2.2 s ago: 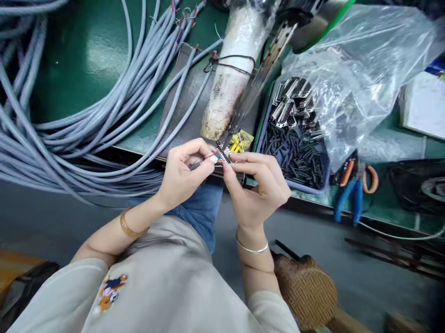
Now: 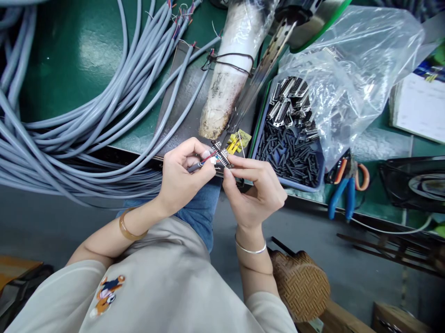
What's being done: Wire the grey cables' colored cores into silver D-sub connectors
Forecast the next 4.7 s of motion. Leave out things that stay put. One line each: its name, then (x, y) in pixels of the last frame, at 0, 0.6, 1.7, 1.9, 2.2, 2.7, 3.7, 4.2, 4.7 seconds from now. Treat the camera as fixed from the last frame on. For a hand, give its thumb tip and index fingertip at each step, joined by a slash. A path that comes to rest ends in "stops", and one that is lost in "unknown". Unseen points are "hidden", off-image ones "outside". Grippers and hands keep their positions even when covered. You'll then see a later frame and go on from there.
grey cable end with silver D-sub connector: (219, 156) (219, 154) (220, 151) (220, 154) (219, 160) (216, 167) (219, 152) (218, 154) (220, 150)
short piece of solder wire: (241, 145) (241, 145) (242, 142) (243, 143) (243, 144) (255, 150) (241, 139) (242, 140) (237, 142)
left hand: (215, 163)/(207, 164) (217, 161)/(209, 165) (218, 156)/(211, 161) (217, 159)/(207, 162) (219, 167)/(207, 169) (215, 173)/(204, 171) (218, 159)/(206, 160) (219, 162)/(204, 162) (220, 155)/(207, 157)
right hand: (225, 169)/(228, 175) (226, 167)/(228, 173) (225, 163)/(227, 166) (225, 166)/(226, 173) (227, 169)/(229, 175) (271, 187)/(290, 184) (226, 165)/(228, 172) (227, 167)/(227, 172) (225, 160)/(228, 165)

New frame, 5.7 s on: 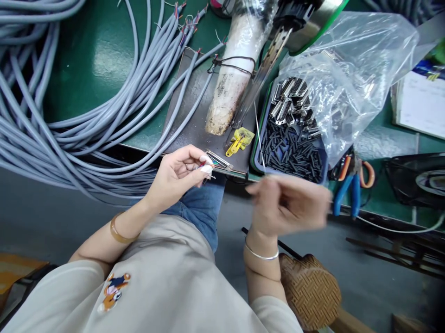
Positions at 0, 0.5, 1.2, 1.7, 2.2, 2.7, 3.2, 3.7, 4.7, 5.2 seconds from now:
grey cable end with silver D-sub connector: (217, 162) (194, 178) (217, 169) (221, 154) (225, 147) (220, 149) (221, 147) (222, 147) (206, 187) (208, 198)
short piece of solder wire: (259, 137) (250, 146) (239, 157) (237, 146) (236, 147) (231, 154) (228, 151) (226, 155) hidden hidden
green solder spool: (316, 24) (316, 24) (316, 24) (316, 24) (316, 24) (316, 24) (316, 24) (316, 24) (316, 24) (323, 9)
left hand: (216, 173)/(205, 168) (176, 189)/(173, 189) (217, 176)/(206, 175) (215, 161)/(214, 164) (214, 154)/(218, 156) (217, 158)/(215, 161) (215, 153)/(213, 156) (216, 152)/(215, 156) (204, 194)/(196, 192) (206, 206)/(197, 205)

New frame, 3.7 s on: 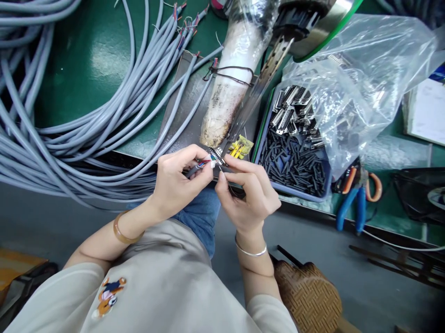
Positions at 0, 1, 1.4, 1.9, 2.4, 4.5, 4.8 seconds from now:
grey cable end with silver D-sub connector: (217, 158) (199, 199) (201, 211) (204, 211) (198, 214) (206, 199) (212, 205)
green solder spool: (327, 28) (327, 28) (327, 18) (328, 3) (317, 33) stops
left hand: (210, 164)/(209, 168) (197, 207)/(189, 204) (198, 220)/(190, 217) (203, 219)/(193, 215) (198, 224)/(186, 218) (200, 205)/(192, 196) (204, 209)/(194, 196)
right hand: (219, 173)/(219, 179) (386, 103)/(361, 117) unknown

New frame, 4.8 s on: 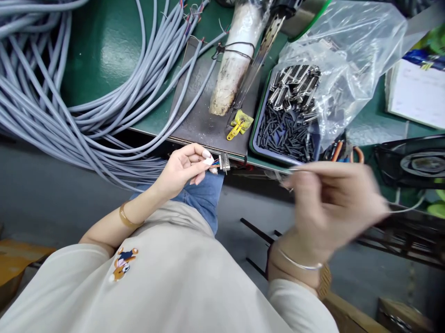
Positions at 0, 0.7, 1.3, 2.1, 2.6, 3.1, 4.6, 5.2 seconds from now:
grey cable end with silver D-sub connector: (222, 163) (225, 169) (215, 150) (217, 152) (225, 161) (219, 165) (218, 144) (223, 131)
long piece of solder wire: hidden (263, 127) (284, 132) (289, 141) (291, 140) (286, 138) (282, 136) (286, 157)
left hand: (217, 163)/(206, 160) (216, 177)/(215, 179) (217, 153)/(206, 154) (205, 159)/(205, 157) (221, 169)/(213, 167) (219, 162)/(208, 163) (217, 153)/(211, 152) (217, 140)/(214, 141)

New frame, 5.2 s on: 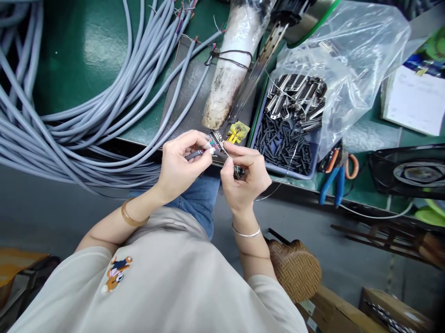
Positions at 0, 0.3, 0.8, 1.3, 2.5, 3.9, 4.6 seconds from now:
grey cable end with silver D-sub connector: (217, 144) (219, 142) (221, 141) (219, 146) (218, 169) (218, 168) (213, 155)
long piece of solder wire: (284, 178) (284, 178) (284, 174) (287, 172) (277, 167) (290, 168) (290, 169)
left hand: (211, 154)/(208, 156) (213, 149)/(209, 152) (214, 147)/(210, 150) (212, 156)/(211, 154) (212, 178)/(206, 170) (208, 179)/(201, 179) (205, 166)/(203, 157)
right hand: (226, 159)/(227, 165) (228, 154)/(228, 158) (227, 151)/(227, 157) (228, 158)/(228, 162) (221, 183)/(222, 187) (228, 168)/(229, 171) (223, 166)/(223, 172)

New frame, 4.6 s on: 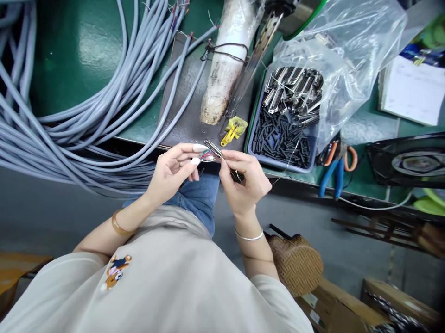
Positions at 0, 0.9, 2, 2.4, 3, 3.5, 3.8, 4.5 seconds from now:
grey cable end with silver D-sub connector: (212, 151) (218, 137) (218, 162) (221, 169) (223, 203) (225, 201) (217, 173) (222, 182)
long piece of solder wire: (289, 162) (285, 169) (292, 161) (292, 176) (292, 199) (317, 157) (335, 153) (277, 167)
black heat-shrink sleeve: hidden hidden hidden hidden hidden (278, 131) (303, 126) (227, 179)
left hand: (204, 162)/(202, 153) (217, 144)/(210, 145) (213, 161)/(206, 161) (205, 177)/(207, 160) (214, 205)/(217, 200) (212, 208)/(210, 196) (211, 186)/(205, 175) (219, 186)/(216, 186)
right hand: (223, 162)/(222, 167) (226, 146)/(227, 150) (241, 170)/(236, 173) unknown

